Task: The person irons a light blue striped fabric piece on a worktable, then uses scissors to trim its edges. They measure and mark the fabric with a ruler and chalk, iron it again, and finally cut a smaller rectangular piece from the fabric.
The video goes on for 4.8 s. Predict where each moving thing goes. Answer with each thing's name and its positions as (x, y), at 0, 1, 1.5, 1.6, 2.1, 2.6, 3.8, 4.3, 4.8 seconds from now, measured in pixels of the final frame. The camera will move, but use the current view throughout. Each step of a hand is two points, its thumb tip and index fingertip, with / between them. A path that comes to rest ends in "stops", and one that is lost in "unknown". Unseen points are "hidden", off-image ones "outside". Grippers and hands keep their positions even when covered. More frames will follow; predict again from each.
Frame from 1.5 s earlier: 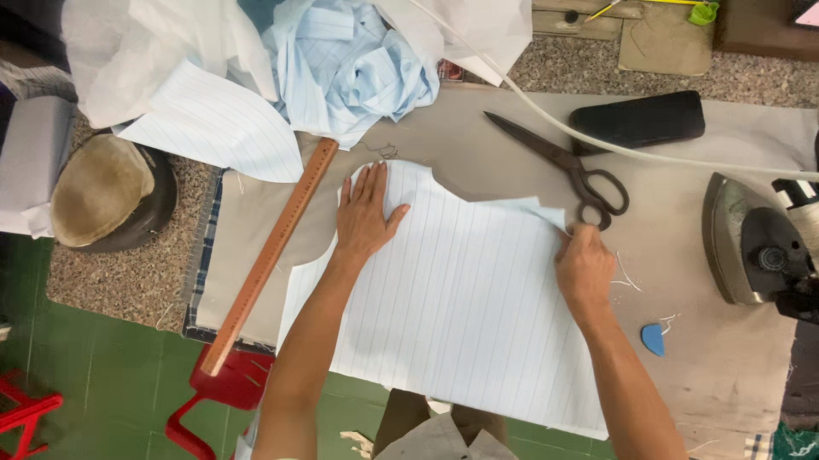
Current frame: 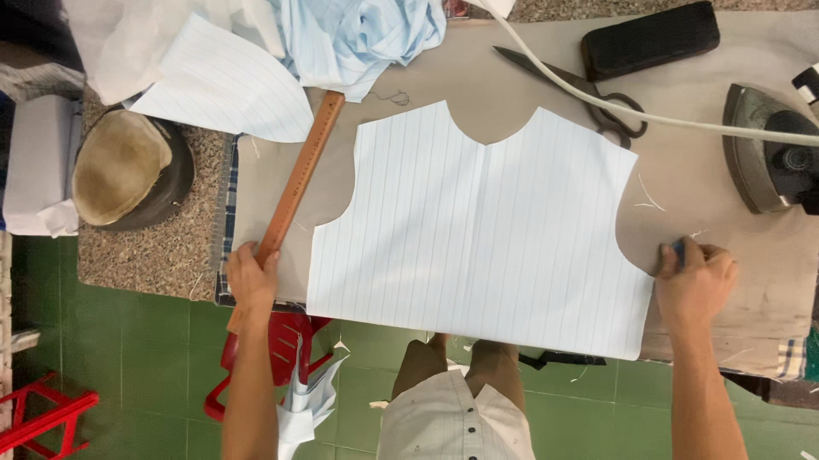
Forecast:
wooden ruler: (288, 204) (459, 234) (463, 230) (463, 230) (462, 222) stops
blue tailor's chalk: (678, 250) (544, 242) (533, 243) (521, 239) (591, 166) (546, 225) (502, 160) (492, 144) (489, 144)
left hand: (276, 254)/(252, 245) (455, 245)/(452, 248) (460, 231)/(454, 245) (459, 232)/(453, 245) (464, 230)/(449, 246) (459, 233)/(454, 244) stops
right hand: (667, 247)/(686, 241) (539, 241)/(537, 236) (526, 242)/(528, 238) (515, 236)/(517, 232) (594, 163)/(596, 165) (542, 237)/(547, 232) (518, 170)/(516, 156) (495, 151)/(501, 140) (491, 151)/(494, 141)

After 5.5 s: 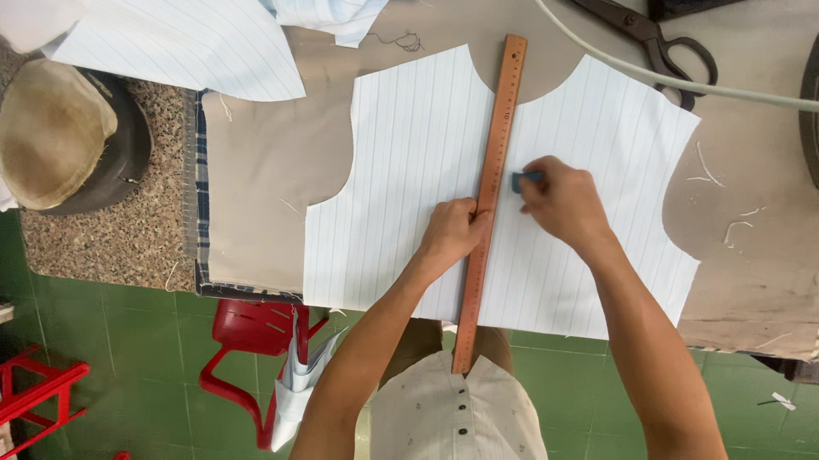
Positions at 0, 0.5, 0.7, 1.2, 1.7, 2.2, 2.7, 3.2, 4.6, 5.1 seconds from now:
wooden ruler: (488, 203) (488, 201) (487, 201) (486, 201) (489, 198) (487, 197) (488, 195) (474, 206) outside outside
blue tailor's chalk: (525, 181) (528, 182) (524, 173) (520, 168) (513, 190) (510, 235) (498, 261) (707, 313) outside outside
left hand: (486, 212)/(480, 228) (483, 213)/(478, 227) (483, 213)/(477, 227) (483, 213)/(477, 226) (483, 211)/(476, 227) (485, 211)/(475, 227) (485, 211)/(474, 225) (478, 191)/(471, 202) (399, 215)/(387, 201) (420, 227)/(398, 192)
right hand: (523, 186)/(524, 175) (524, 187)/(532, 177) (520, 179)/(528, 163) (518, 173)/(523, 159) (509, 198)/(515, 184) (514, 241)/(516, 223) (495, 274)/(496, 259) (699, 320)/(709, 306) (531, 14)/outside (589, 255)/(633, 222)

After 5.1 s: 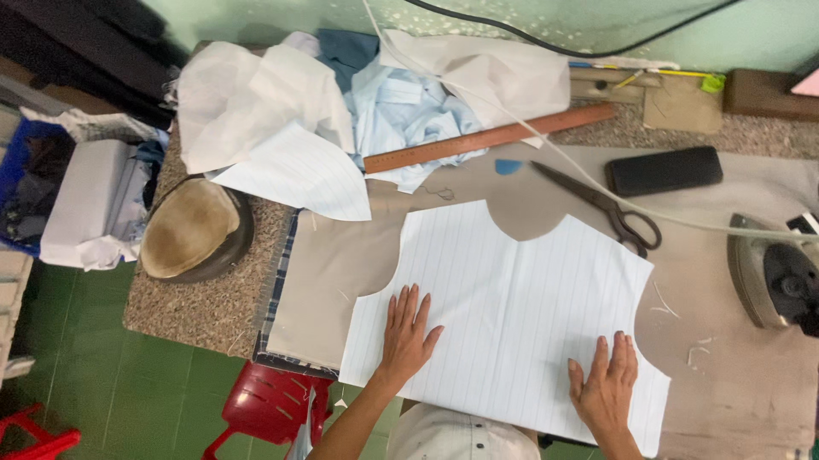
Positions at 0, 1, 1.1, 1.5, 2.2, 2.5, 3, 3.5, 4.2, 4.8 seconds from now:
light blue striped shirt panel: (509, 322) (503, 324) (500, 331) (492, 328) stops
steam iron: (774, 275) (774, 275) (774, 275) (774, 275) (777, 271) (773, 300) (509, 353) (428, 268) (530, 318) (557, 327)
left hand: (442, 324)/(428, 296) (411, 385)/(389, 352) (409, 398)/(387, 363) (520, 355)/(499, 311) outside (529, 389)/(511, 345) (363, 347)/(330, 328) (356, 347)/(320, 332) (457, 285)/(435, 252) (457, 284)/(436, 253)
right hand: (572, 362)/(601, 339) (560, 408)/(567, 366) (558, 423)/(569, 379) (777, 308)/outside outside (793, 294)/outside (466, 396)/(474, 364) (367, 287)/(391, 272) (509, 311)/(535, 317) (550, 313)/(572, 324)

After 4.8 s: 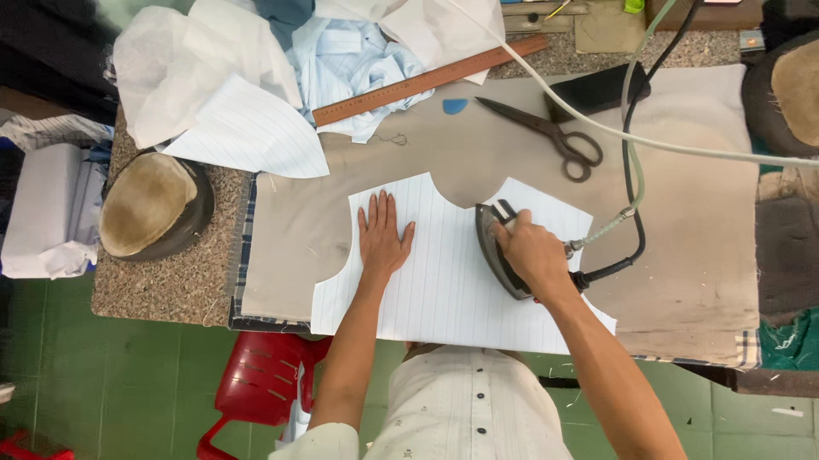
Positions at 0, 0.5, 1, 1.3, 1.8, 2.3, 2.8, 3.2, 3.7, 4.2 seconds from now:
steam iron: (514, 252) (658, 246) (682, 226) (677, 230) stops
large white interfacing piece: (448, 26) (448, 26) (448, 26) (448, 26) (448, 26) (448, 26) (429, 9) (423, 15) (408, 18) (539, 267)
notched white interfacing scrap: hidden hidden hidden hidden hidden hidden (405, 33) (414, 57) (402, 30) (435, 47)
left hand: (414, 222)/(391, 196) (412, 223)/(390, 196) (416, 224)/(394, 196) (429, 232)/(410, 203) (384, 192)/(370, 173) (402, 199)/(385, 174) (396, 194)/(377, 170) (396, 192)/(375, 170) (403, 196)/(386, 176) (483, 264)/(473, 257)
right hand: (498, 227)/(520, 236) (661, 210)/(683, 226) (682, 266)/(714, 232) (598, 254)/(621, 228) (562, 198)/(562, 184) (495, 140)/(492, 126) (408, 36)/(418, 51) (429, 13)/outside (462, 59)/(465, 55) (495, 325)/(467, 314)

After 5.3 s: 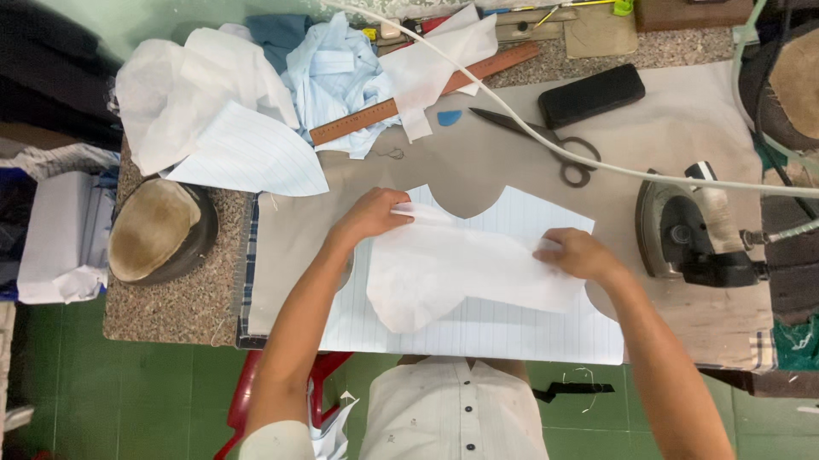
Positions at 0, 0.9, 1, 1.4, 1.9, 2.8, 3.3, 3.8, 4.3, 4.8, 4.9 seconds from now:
large white interfacing piece: (461, 268) (458, 227) (452, 250) (450, 274) (446, 260) (452, 251) stops
left hand: (410, 221)/(410, 213) (385, 273)/(392, 267) (386, 294)/(394, 288) (389, 318)/(386, 311) (403, 241)/(392, 246) (419, 242)/(412, 219) (433, 253)/(422, 221) (432, 253)/(422, 222) (432, 253)/(420, 222) (545, 324)/(538, 282) (554, 322)/(542, 280)
right hand: (540, 253)/(540, 247) (553, 275)/(546, 272) (542, 295)/(534, 293) (542, 316)/(533, 313) (541, 280)/(550, 263) (490, 312)/(500, 280) (488, 310)/(497, 279) (485, 310)/(498, 274) (499, 318)/(508, 281) (523, 320)/(529, 282) (535, 323)/(541, 287)

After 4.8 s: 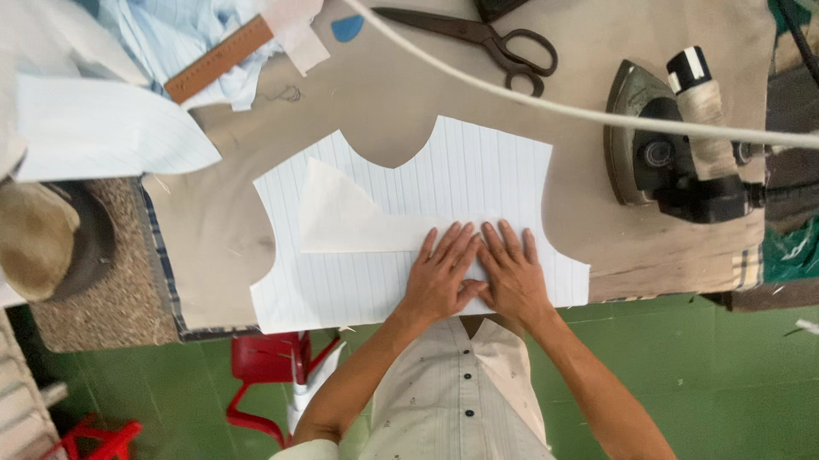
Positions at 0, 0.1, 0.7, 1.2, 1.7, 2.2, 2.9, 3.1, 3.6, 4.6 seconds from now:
large tailor's scissors: (484, 33) (484, 33) (484, 33) (484, 33) (484, 33) (484, 33) (542, 151) (600, 234) (542, 194) (568, 261)
left hand: (491, 286)/(480, 238) (501, 281)/(486, 233) (500, 265)/(486, 225) (434, 243)/(415, 210) (504, 272)/(491, 248) (490, 252)/(486, 218) (504, 263)/(501, 226) (506, 264)/(505, 229) (502, 264)/(496, 222) (484, 240)/(485, 214)
right hand: (468, 282)/(473, 237) (484, 280)/(487, 241) (528, 237)/(523, 218) (497, 287)/(490, 248) (496, 285)/(489, 249) (498, 277)/(493, 246) (554, 215)/(579, 160) (591, 298)/(613, 269) (503, 243)/(551, 227) (573, 320)/(578, 292)

